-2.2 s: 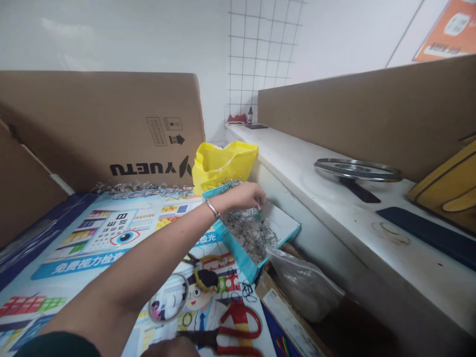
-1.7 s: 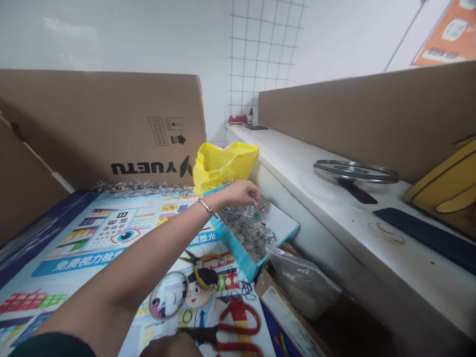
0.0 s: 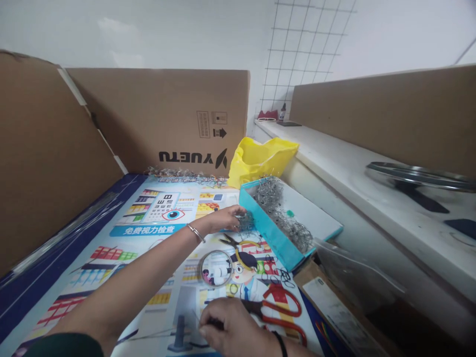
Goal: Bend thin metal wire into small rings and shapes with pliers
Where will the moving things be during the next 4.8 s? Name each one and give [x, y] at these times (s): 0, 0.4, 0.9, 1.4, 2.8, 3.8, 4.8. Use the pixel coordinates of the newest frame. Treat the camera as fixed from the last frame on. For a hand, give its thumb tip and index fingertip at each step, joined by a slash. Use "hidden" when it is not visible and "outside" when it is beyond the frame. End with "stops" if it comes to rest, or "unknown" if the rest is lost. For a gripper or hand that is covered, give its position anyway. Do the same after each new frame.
left hand: [241, 227]/[248, 215] [231, 228]/[244, 215] [224, 220]/[234, 214] [232, 227]/[232, 229] [246, 212]/[250, 216] [233, 224]/[233, 221] [239, 212]/[242, 207]

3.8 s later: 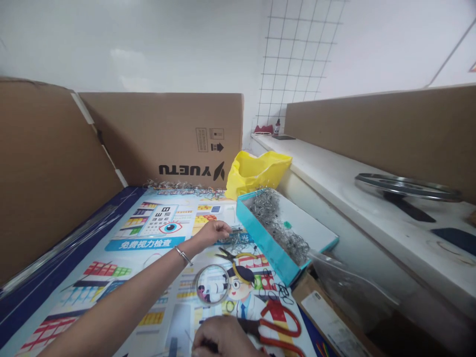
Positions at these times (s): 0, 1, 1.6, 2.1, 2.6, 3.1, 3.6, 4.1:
small bent wire piece: hidden hidden hidden hidden hidden [236, 218] [236, 219] [215, 241]
left hand: [230, 236]/[230, 233] [236, 224]/[239, 219] [228, 238]/[232, 239] [241, 242]/[243, 245] [239, 215]/[240, 219] [235, 215]/[232, 217] [233, 213]/[229, 218] [212, 241]/[214, 244]
right hand: outside/[189, 356] outside outside outside outside outside outside [219, 290]/[222, 296]

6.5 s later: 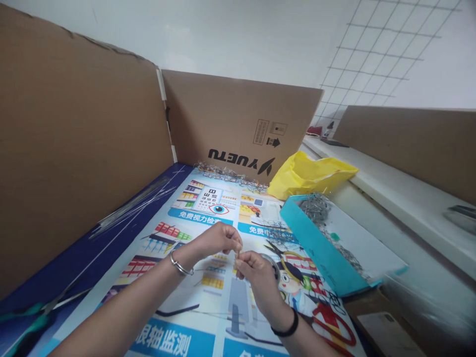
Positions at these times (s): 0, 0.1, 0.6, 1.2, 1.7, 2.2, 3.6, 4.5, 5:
thin metal wire strand: [237, 256] [238, 255] [238, 255] [240, 253] [268, 232] [340, 222] [333, 221] [249, 240] [244, 244]
left hand: [241, 248]/[241, 248] [242, 248]/[241, 248] [244, 244]/[239, 245] [245, 244]/[241, 246] [251, 224]/[248, 227] [291, 231]/[289, 225] [285, 226]/[283, 226] [250, 235]/[244, 239] [248, 239]/[242, 241]
right hand: [236, 261]/[238, 264] [236, 261]/[238, 264] [238, 258]/[239, 263] [239, 260]/[240, 263] [291, 230]/[291, 236] [348, 221]/[345, 224] [338, 221]/[333, 224] [251, 239]/[252, 245] [243, 246]/[244, 251]

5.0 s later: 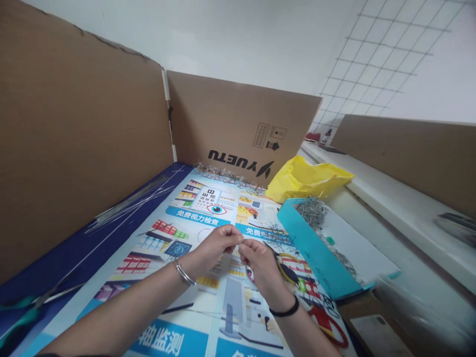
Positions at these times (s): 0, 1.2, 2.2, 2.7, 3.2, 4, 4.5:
thin metal wire strand: [241, 244] [237, 249] [233, 251] [238, 245] [236, 249] stops
right hand: [240, 246]/[241, 250] [236, 253]/[239, 259] [235, 253]/[236, 259] [241, 249]/[238, 251] [236, 250]/[240, 253] [236, 253]/[236, 260] [234, 252]/[236, 261]

